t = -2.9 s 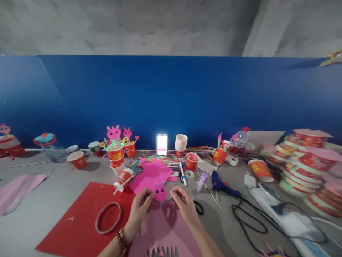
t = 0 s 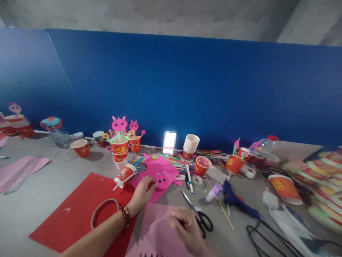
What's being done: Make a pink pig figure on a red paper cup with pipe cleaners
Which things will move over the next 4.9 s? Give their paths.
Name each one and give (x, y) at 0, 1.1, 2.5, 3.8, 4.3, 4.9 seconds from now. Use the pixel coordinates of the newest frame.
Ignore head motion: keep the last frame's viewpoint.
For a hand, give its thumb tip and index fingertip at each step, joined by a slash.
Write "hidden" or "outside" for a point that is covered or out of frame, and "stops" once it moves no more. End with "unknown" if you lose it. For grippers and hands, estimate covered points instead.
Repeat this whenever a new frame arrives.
red paper cup with blue straws: (126, 175) (126, 175) (148, 191) (156, 210) (157, 216) (152, 220)
left hand: (156, 184)/(156, 186) (155, 184)/(156, 186) (150, 199)/(143, 182) (157, 198)/(157, 181) (149, 189)/(157, 184) (157, 191)/(159, 191)
right hand: (168, 213)/(184, 227) (156, 215)/(171, 228) (167, 207)/(165, 197) unknown

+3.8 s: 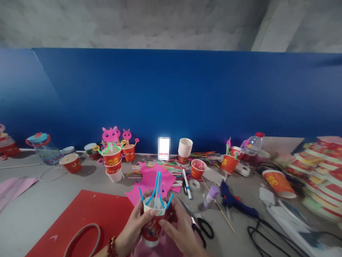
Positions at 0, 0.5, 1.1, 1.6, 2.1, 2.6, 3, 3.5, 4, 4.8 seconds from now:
red paper cup with blue straws: (153, 223) (154, 229) (149, 234) (150, 237) (148, 238) (148, 243) (151, 245) (150, 247) (150, 250) (150, 250)
glue stick: (208, 201) (208, 201) (208, 201) (209, 200) (198, 203) (202, 206) (199, 192) (171, 198) stops
purple glue stick cap: (213, 191) (213, 191) (213, 191) (213, 191) (192, 198) (191, 203) (201, 206) stops
left hand: (153, 208)/(153, 189) (144, 200)/(152, 193) (152, 201)/(154, 200) (153, 203)/(155, 205) (153, 202)/(152, 204) (154, 203)/(154, 205) (156, 206)/(158, 205) (156, 207)/(159, 202) (156, 207)/(159, 203) (158, 209)/(160, 209)

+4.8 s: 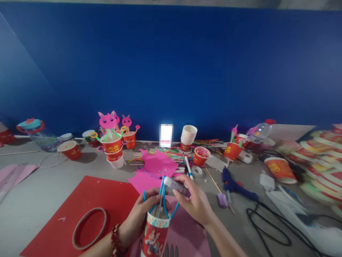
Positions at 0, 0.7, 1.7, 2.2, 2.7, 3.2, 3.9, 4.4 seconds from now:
red paper cup with blue straws: (156, 234) (155, 234) (154, 230) stops
glue stick: (176, 186) (204, 178) (204, 183) stops
purple glue stick cap: (222, 200) hidden (222, 179) (211, 173) (206, 175) stops
left hand: (162, 196)/(164, 195) (160, 193)/(161, 195) (158, 192)/(159, 193) (157, 191)/(157, 192) (159, 192)/(159, 192) (158, 190)/(157, 191) stops
right hand: (178, 187)/(176, 179) (204, 180)/(207, 176) (223, 177)/(219, 178) (206, 171)/(207, 175) (201, 175)/(205, 174) (203, 176)/(205, 160) (166, 182)/(170, 178) (170, 177)/(171, 178)

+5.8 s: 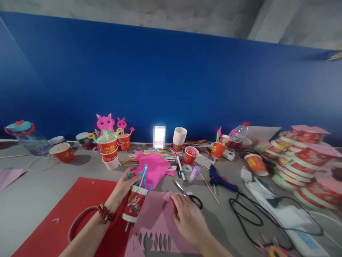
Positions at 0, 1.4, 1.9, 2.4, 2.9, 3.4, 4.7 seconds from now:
thin roll of double-sided tape: (84, 223) (89, 223) (162, 196) (168, 195) (167, 194) (165, 197) (167, 197)
left hand: (142, 174)/(139, 165) (87, 235)/(88, 233) (162, 212)/(162, 212) (169, 213)/(175, 209) (169, 211)/(174, 211) (168, 213)/(173, 217) (166, 210)/(174, 209)
right hand: (177, 211)/(169, 198) (178, 200)/(176, 201) (173, 207)/(171, 188) (176, 211)/(173, 196) (177, 207)/(178, 213) (175, 207)/(177, 211) (177, 208)/(178, 204)

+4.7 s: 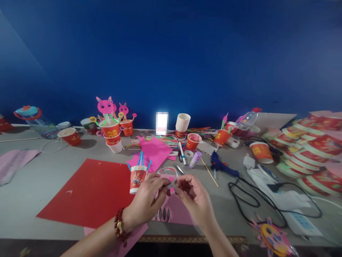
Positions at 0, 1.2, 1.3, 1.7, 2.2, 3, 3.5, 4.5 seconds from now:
thin roll of double-sided tape: (167, 177) (112, 176) (109, 178) stops
small strip of white tape: hidden (186, 178) (176, 184) (172, 183) stops
left hand: (165, 188)/(173, 187) (118, 184)/(119, 171) (139, 196)/(146, 184) (175, 218)/(174, 198) (175, 218)/(175, 199) (175, 224)/(175, 195) stops
right hand: (176, 187)/(177, 184) (185, 183)/(185, 186) (180, 181)/(181, 184) (175, 179)/(175, 182) (175, 179)/(174, 182) (178, 178)/(173, 178) (175, 180)/(174, 179) (175, 180)/(174, 178)

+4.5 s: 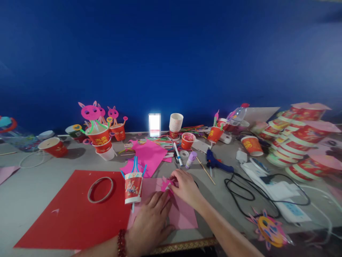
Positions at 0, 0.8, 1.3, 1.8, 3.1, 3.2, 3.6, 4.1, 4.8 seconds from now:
pink paper pig face: (168, 186) (170, 181) (170, 185) (169, 181) (166, 170) stops
small strip of white tape: (168, 187) (172, 180) (171, 185) hidden (166, 170) stops
left hand: (175, 228)/(172, 200) (166, 189)/(166, 187) (168, 182)/(173, 187) (170, 186)/(173, 193) (165, 180)/(162, 178) (163, 179)/(160, 176) (163, 176)/(162, 177) (165, 175)/(164, 179) (165, 180)/(166, 182)
right hand: (173, 183)/(172, 181) (177, 175)/(179, 174) (173, 181)/(167, 177) (174, 174)/(175, 172) (170, 184)/(167, 184) (171, 183)/(166, 182) (174, 177)/(175, 175) (173, 176)/(171, 177) (171, 179)/(166, 177)

